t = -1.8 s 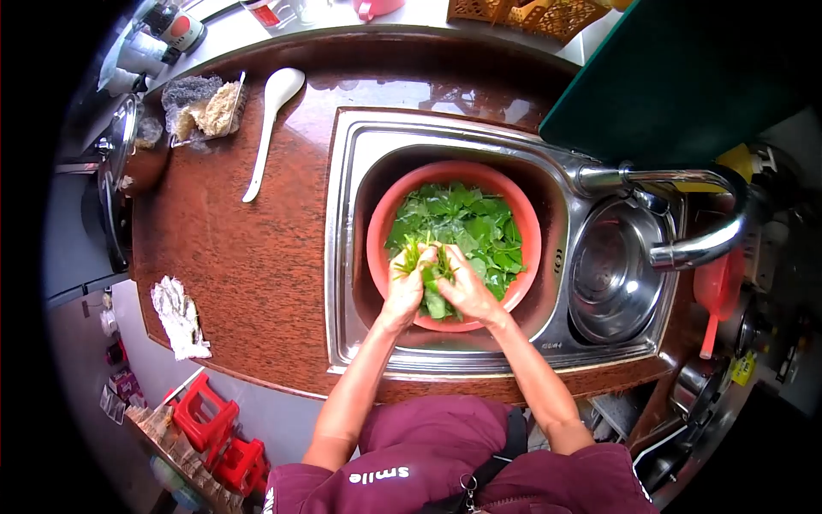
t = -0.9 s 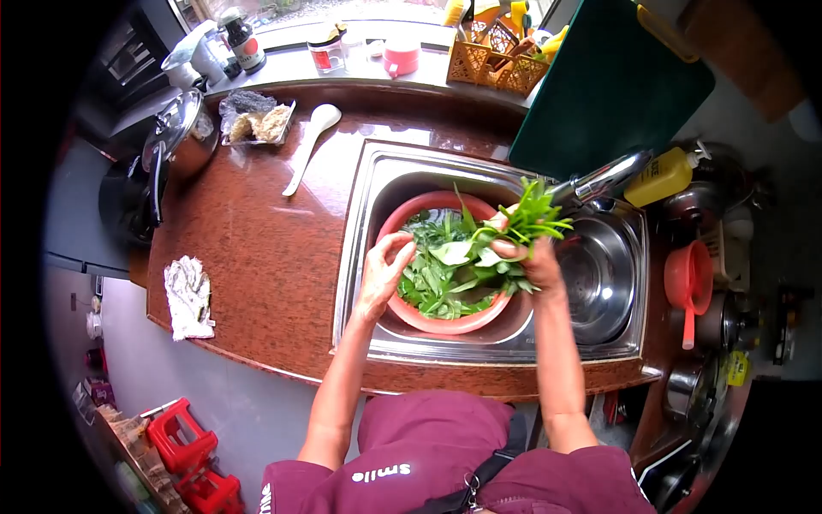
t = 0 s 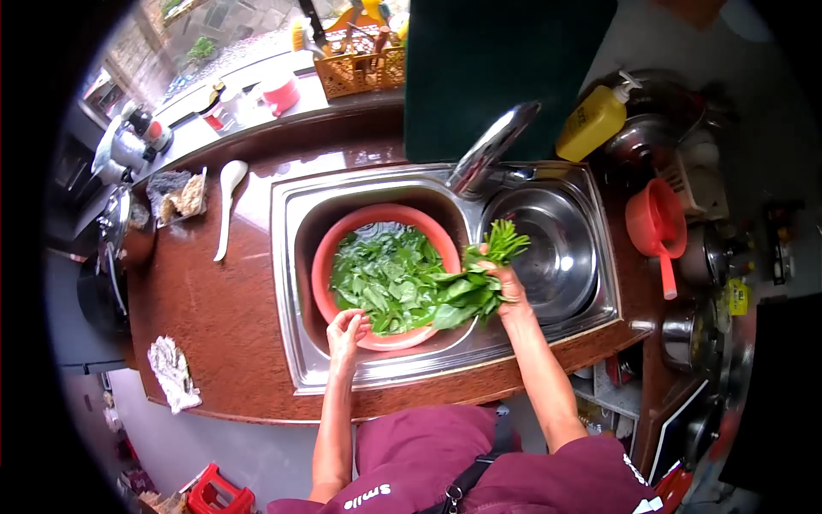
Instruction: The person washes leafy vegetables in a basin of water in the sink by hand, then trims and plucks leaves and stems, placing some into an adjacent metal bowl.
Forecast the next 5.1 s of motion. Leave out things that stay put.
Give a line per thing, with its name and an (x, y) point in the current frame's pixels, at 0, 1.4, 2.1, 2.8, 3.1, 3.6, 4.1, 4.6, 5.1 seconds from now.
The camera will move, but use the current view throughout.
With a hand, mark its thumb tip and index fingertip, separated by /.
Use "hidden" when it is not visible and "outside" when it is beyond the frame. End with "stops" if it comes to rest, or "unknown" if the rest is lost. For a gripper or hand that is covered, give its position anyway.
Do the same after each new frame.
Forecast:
bunch of leafy greens: (478, 278) (509, 239) (503, 234) stops
bunch of leafy greens: hidden hidden hidden (383, 299) (371, 294) (342, 292) stops
left hand: (359, 313)/(361, 311) (363, 313)/(367, 313) (401, 323)/(405, 309) (379, 301)/(381, 296) (360, 291)/(368, 288) (323, 284)/(333, 278) (319, 283)/(334, 274) (321, 289)/(336, 281) (324, 291)/(337, 280)
right hand: (482, 266)/(479, 247) (515, 209)/(522, 212) (416, 294)/(409, 266) (418, 273)/(413, 264) (423, 267)/(415, 250) (402, 291)/(400, 289) (425, 299)/(403, 297) (391, 302)/(387, 293) (408, 313)/(400, 301)

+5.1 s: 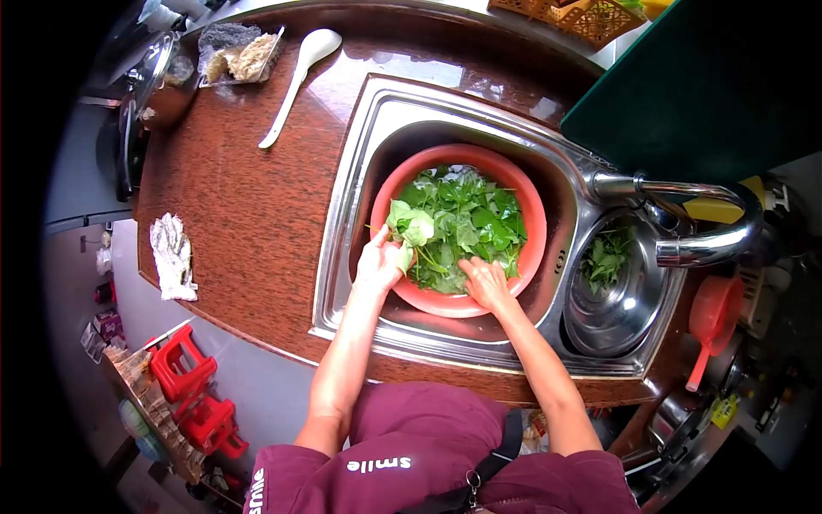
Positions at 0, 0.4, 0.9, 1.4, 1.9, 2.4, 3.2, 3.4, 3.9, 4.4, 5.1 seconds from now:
bunch of leafy greens: (408, 229) (413, 232) (428, 248) (411, 268) (414, 254) (420, 256) (419, 258) (418, 267) (435, 273) (417, 258) (407, 244)
left hand: (385, 224)/(406, 218) (393, 228)/(414, 222) (415, 238)/(431, 235) (409, 247)/(417, 244) (425, 234)/(412, 239) (432, 252)/(413, 236) (414, 258)/(409, 237) (423, 253)/(426, 240) (439, 245)/(450, 250) (408, 221)/(422, 229) (401, 217)/(412, 235)
right hand: (466, 281)/(463, 265) (463, 274)/(461, 241) (449, 259)/(446, 245) (508, 240)/(500, 246) (453, 264)/(463, 259) (460, 270)/(467, 260) (492, 271)/(493, 260) (483, 272)/(484, 260) (459, 287)/(460, 277) (480, 268)/(477, 262) (497, 256)/(497, 251)

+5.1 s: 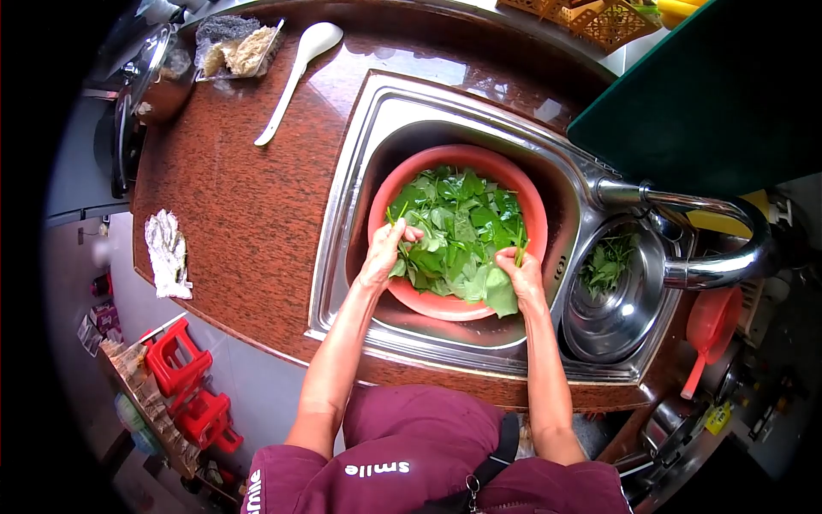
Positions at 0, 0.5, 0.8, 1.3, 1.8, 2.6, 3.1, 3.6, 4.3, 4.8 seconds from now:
bunch of leafy greens: (406, 247) (446, 273) (438, 266) (392, 261) (427, 288) (384, 246) (429, 279) (410, 269) (389, 263) (377, 263)
left hand: (400, 219)/(411, 237) (461, 258)/(452, 246) (431, 247)/(440, 252) (376, 227)/(386, 237) (449, 268)/(449, 261) (379, 218)/(389, 226) (445, 267)/(440, 261) (413, 249)/(421, 249) (369, 244)/(385, 251) (358, 242)/(371, 251)
right hand: (497, 260)/(497, 255) (453, 264)/(459, 242) (435, 271)/(445, 238) (521, 260)/(524, 256) (492, 276)/(498, 273) (478, 299)/(476, 292) (441, 272)/(447, 271) (459, 254)/(464, 252) (424, 252)/(433, 224) (450, 250)/(439, 222)

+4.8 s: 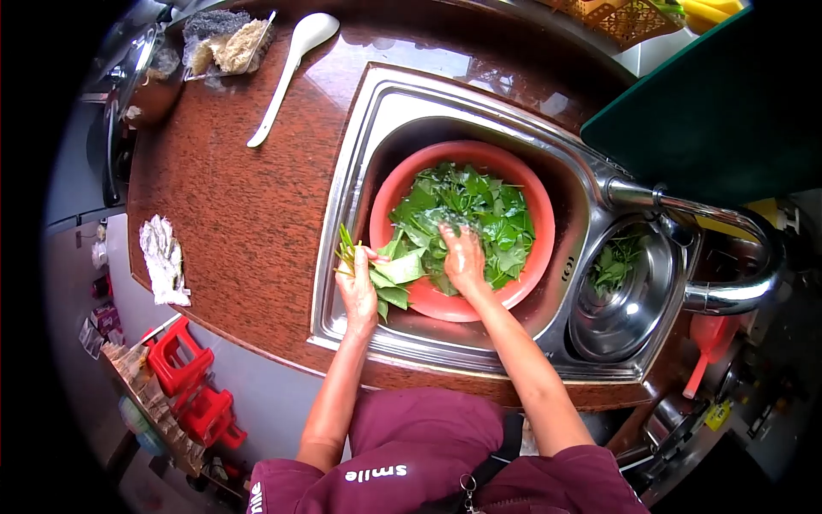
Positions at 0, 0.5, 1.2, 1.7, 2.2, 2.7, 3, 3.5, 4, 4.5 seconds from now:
bunch of leafy greens: (380, 269) (387, 272) (413, 271) (424, 264) (429, 255) (432, 256) (420, 257) (428, 280) (436, 281) (427, 271)
left hand: (360, 247)/(374, 255) (365, 251)/(379, 259) (438, 270)/(421, 261) (440, 248)/(437, 249) (456, 244)/(447, 235) (448, 248)/(448, 239) (439, 249)/(431, 246) (449, 265)/(453, 257) (460, 271)/(459, 259) (432, 244)/(439, 253)
right hand: (454, 249)/(443, 221) (502, 254)/(516, 230) (474, 278)/(471, 273) (506, 261)/(497, 254) (539, 235)/(526, 234) (510, 262)/(518, 254) (513, 261)/(514, 256) (475, 265)/(473, 250) (477, 266)/(473, 266) (509, 249)/(493, 244)

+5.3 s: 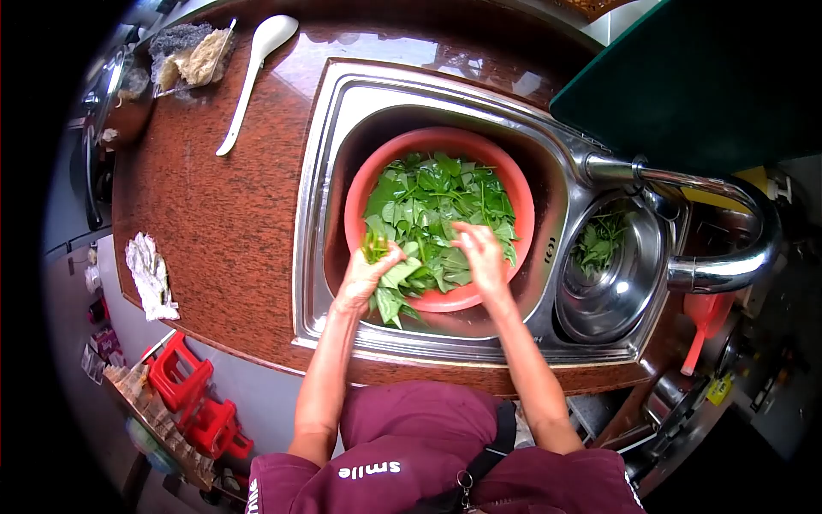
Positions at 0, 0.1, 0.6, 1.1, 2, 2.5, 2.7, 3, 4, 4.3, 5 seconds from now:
bunch of leafy greens: (388, 274) (372, 271) (388, 273) (409, 251) (408, 249) (405, 250) (405, 240) (415, 248) (419, 272) (411, 260) (414, 264)
left hand: (401, 254)/(399, 253) (380, 244)/(384, 248) (399, 241)/(393, 251) (416, 235)/(408, 226) (428, 241)/(422, 236) (415, 231)/(420, 226) (413, 218)/(412, 218) (415, 230)/(410, 218) (437, 260)/(442, 255) (418, 246)/(422, 249) (430, 250)/(433, 246)
right hand: (460, 235)/(453, 225) (486, 243)/(483, 238) (432, 267)/(437, 257) (443, 252)/(449, 230) (468, 238)/(470, 235) (449, 229)/(446, 222) (449, 203)/(454, 190) (452, 219)/(456, 210) (444, 261)/(438, 246) (487, 235)/(491, 226) (466, 248)/(469, 240)

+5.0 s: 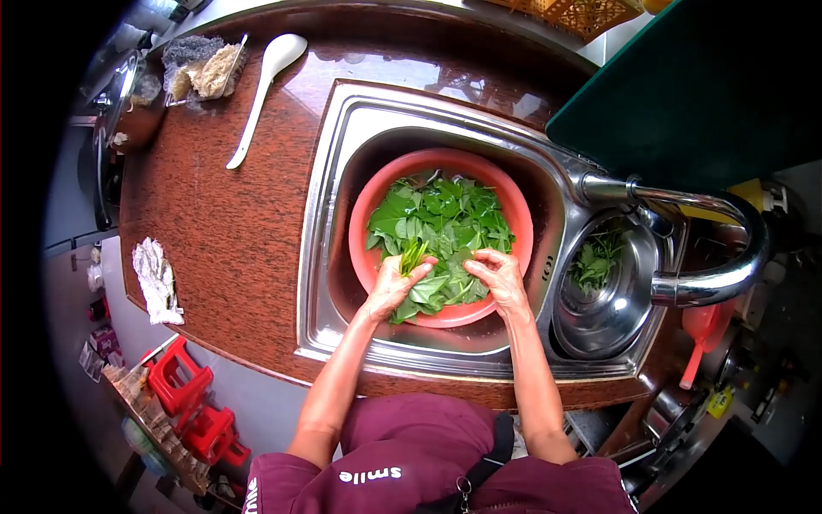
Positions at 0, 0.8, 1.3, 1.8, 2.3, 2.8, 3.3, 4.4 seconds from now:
bunch of leafy greens: (415, 280) (422, 256) (424, 261) (405, 251) (426, 275) (420, 257) (428, 263) (456, 316)
left hand: (430, 267)/(433, 264) (417, 237)/(419, 229) (418, 230)/(414, 228) (410, 237)/(407, 239) (443, 257)/(446, 257) (421, 234)/(415, 233) (415, 246)/(413, 236) (475, 370)/(464, 274)
right hand: (465, 266)/(468, 258) (426, 267)/(433, 238) (431, 272)/(433, 253) (465, 271)/(469, 263) (468, 281)/(459, 268) (443, 255)/(452, 249) (447, 263)/(451, 255) (437, 325)/(446, 296)

